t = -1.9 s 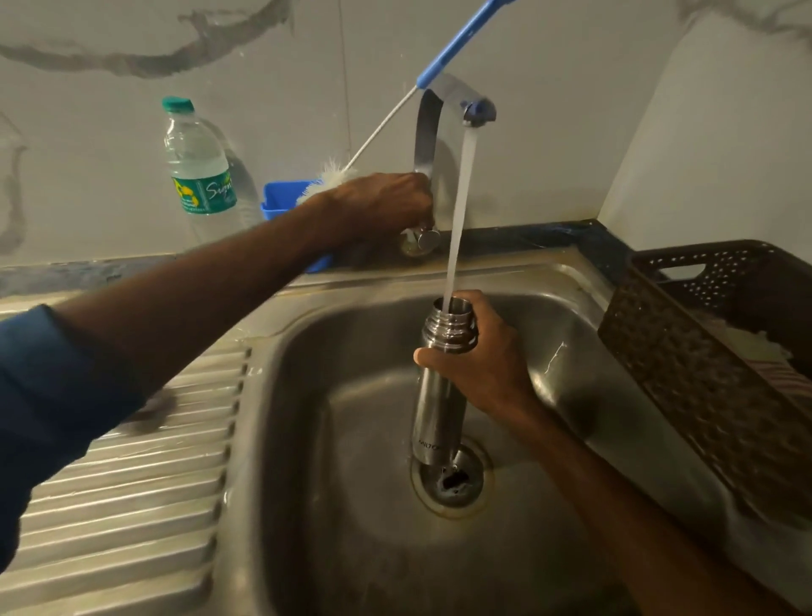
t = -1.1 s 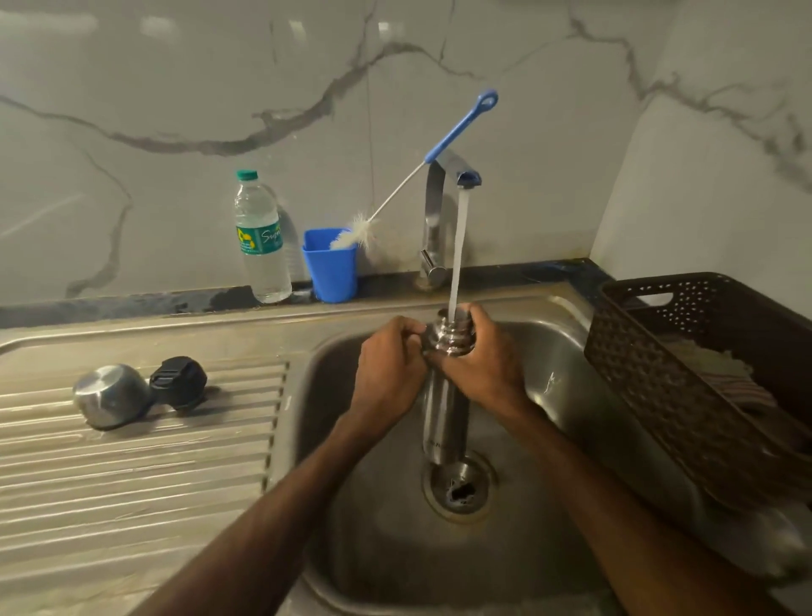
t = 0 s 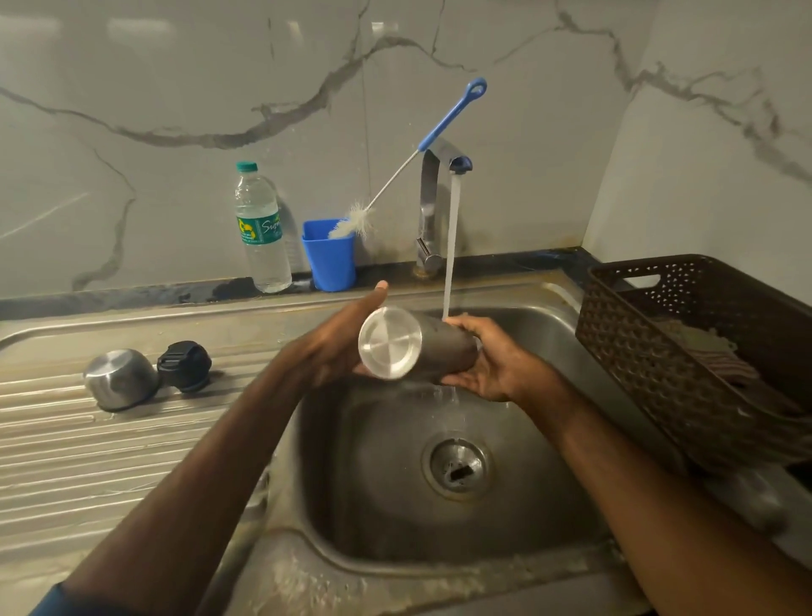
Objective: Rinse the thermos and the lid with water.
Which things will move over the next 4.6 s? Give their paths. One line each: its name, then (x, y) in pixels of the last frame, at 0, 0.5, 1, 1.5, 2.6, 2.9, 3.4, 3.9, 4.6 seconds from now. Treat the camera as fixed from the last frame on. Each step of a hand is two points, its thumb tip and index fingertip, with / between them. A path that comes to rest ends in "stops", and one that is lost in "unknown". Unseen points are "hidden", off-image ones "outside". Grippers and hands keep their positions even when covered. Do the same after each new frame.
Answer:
stainless steel thermos: (419, 345) (420, 351) (432, 370) (434, 369) (437, 374) (440, 350) (431, 326) (419, 381) (423, 367)
left hand: (392, 297)/(411, 327) (407, 323)/(413, 334) (388, 323)/(397, 321) (401, 324)/(410, 322) (403, 326)/(411, 323) (427, 338)/(425, 341) (385, 286)/(407, 310) (392, 330)/(402, 339) (392, 318)/(403, 325)
right hand: (442, 325)/(435, 347) (449, 297)/(454, 309) (417, 321)/(447, 294) (410, 325)/(444, 290) (409, 332)/(439, 299) (464, 292)/(491, 292) (465, 312)/(466, 331) (416, 321)/(445, 293) (405, 320)/(436, 285)

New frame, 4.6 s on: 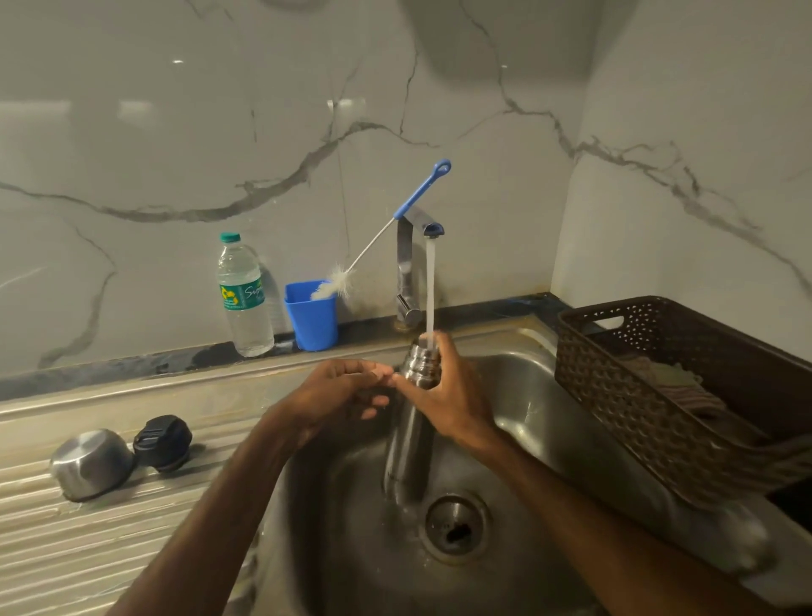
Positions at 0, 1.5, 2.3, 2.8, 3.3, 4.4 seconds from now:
stainless steel thermos: (412, 423) (432, 373) (388, 351) (379, 368) (429, 404) (435, 415)
left hand: (379, 375)/(390, 381) (393, 351)/(410, 353) (379, 365)/(367, 327) (344, 319)/(359, 328) (424, 340)/(437, 361) (420, 350)/(448, 372)
right hand: (391, 376)/(419, 340) (435, 372)/(428, 396) (433, 351)/(423, 389) (387, 429)/(402, 402) (422, 353)/(407, 384) (423, 339)/(438, 307)

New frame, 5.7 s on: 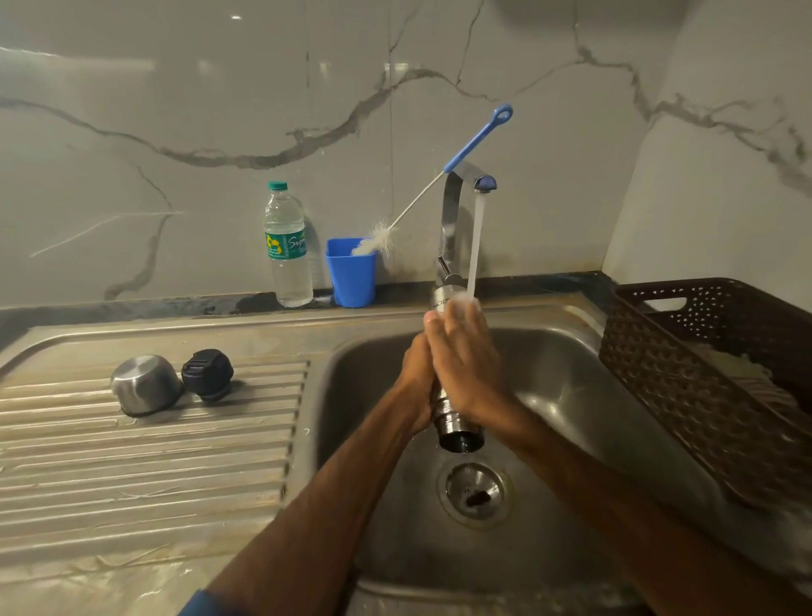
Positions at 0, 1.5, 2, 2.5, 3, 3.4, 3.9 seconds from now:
stainless steel thermos: (445, 378) (457, 369) (458, 374) (436, 363) (473, 369) (421, 352) (471, 361)
left hand: (460, 327)/(474, 337) (453, 312)/(472, 332) (456, 321)/(481, 337) (427, 309)/(459, 322) (464, 320)/(488, 348) (426, 298)/(446, 311) (456, 315)/(479, 332)
right hand: (429, 316)/(450, 293) (454, 285)/(465, 283) (444, 291)/(456, 270) (430, 304)/(445, 288) (470, 280)/(478, 266) (413, 307)/(430, 284) (469, 275)/(481, 262)

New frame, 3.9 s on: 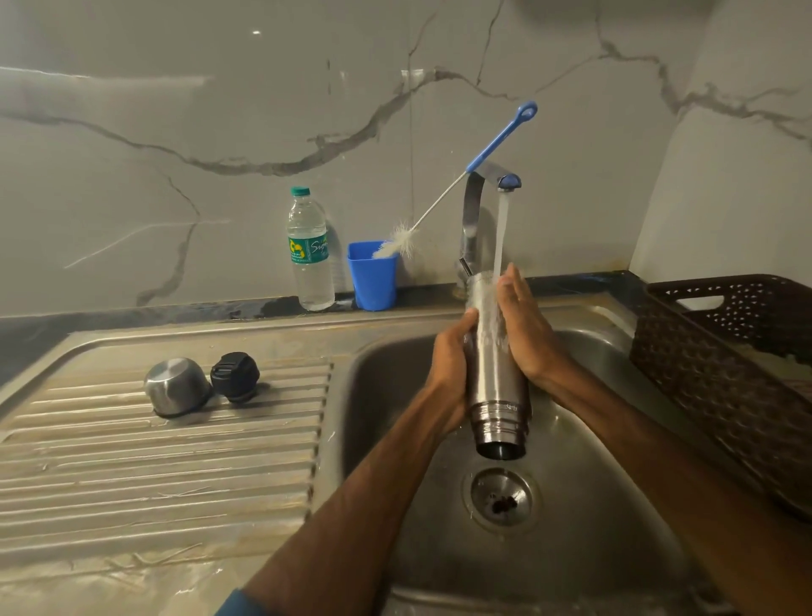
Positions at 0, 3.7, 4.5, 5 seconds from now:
stainless steel thermos: (496, 363) (476, 334) (450, 374) (471, 352)
right hand: (494, 275)/(504, 263) (483, 285)/(482, 300) (499, 293)/(483, 319) (501, 298)/(486, 311)

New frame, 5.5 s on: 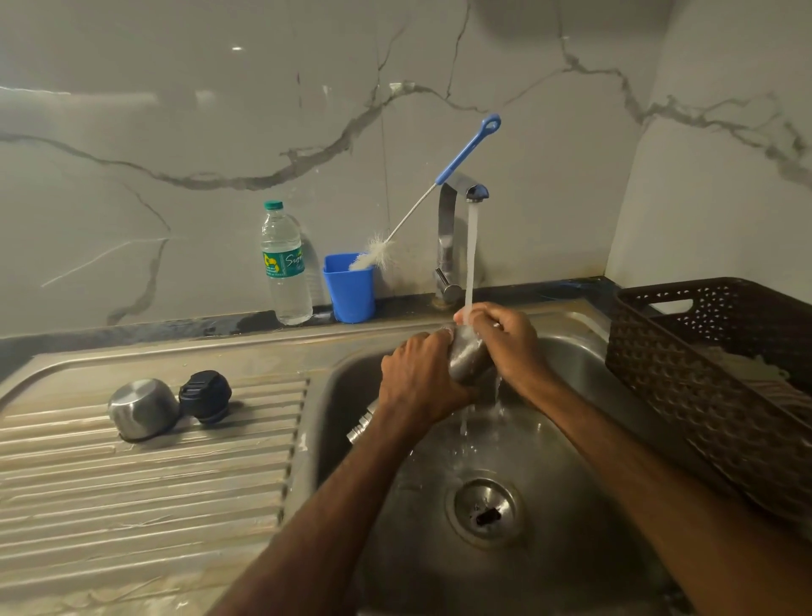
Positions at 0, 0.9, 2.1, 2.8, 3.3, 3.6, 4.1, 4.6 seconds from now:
stainless steel thermos: (447, 365) (461, 364) (505, 392) (504, 401) (498, 373) (514, 396) (524, 397) (533, 353)
left hand: (475, 384)/(453, 344) (474, 394)/(450, 330) (484, 314)/(470, 334) (472, 308)/(468, 328) (486, 313)/(466, 335) (463, 329)/(470, 349) (457, 331)/(475, 347) (466, 357)/(479, 372)
right hand: (470, 313)/(459, 317) (484, 414)/(486, 363) (480, 420)/(500, 366) (474, 414)/(495, 377) (490, 403)/(506, 348) (498, 428)/(508, 371) (484, 370)/(480, 394) (542, 331)/(491, 378)

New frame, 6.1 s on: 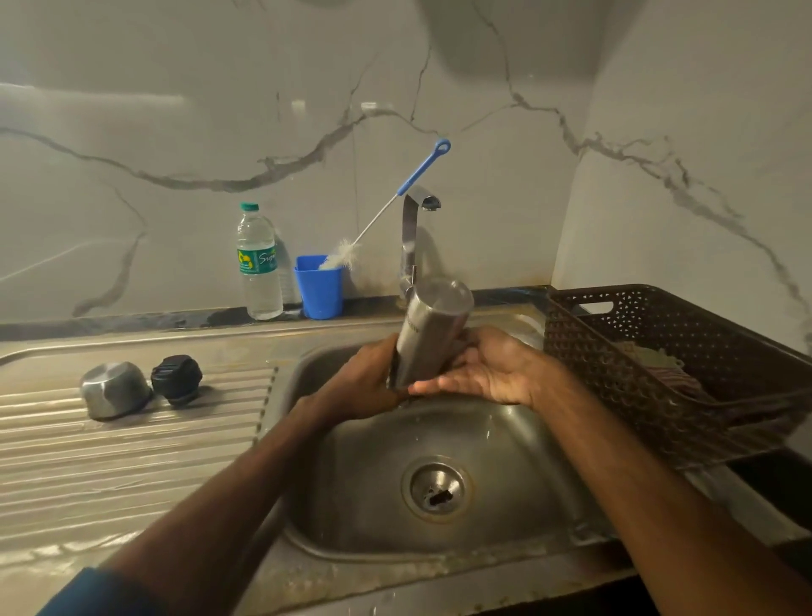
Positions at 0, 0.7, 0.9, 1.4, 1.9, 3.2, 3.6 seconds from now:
stainless steel thermos: (429, 335) (436, 292) (427, 307) (396, 320) (234, 266) (226, 298) (225, 298)
left hand: (421, 389)/(416, 341) (387, 375)/(388, 333) (365, 367)/(376, 344) (327, 338)/(334, 332) (215, 343)/(201, 323) (193, 405)/(195, 372) (188, 412)/(192, 378)
right hand: (447, 339)/(423, 362) (396, 338)/(442, 284) (390, 350)/(435, 295) (359, 358)/(401, 303) (192, 304)/(248, 250) (191, 333)/(240, 296) (185, 334)/(239, 303)

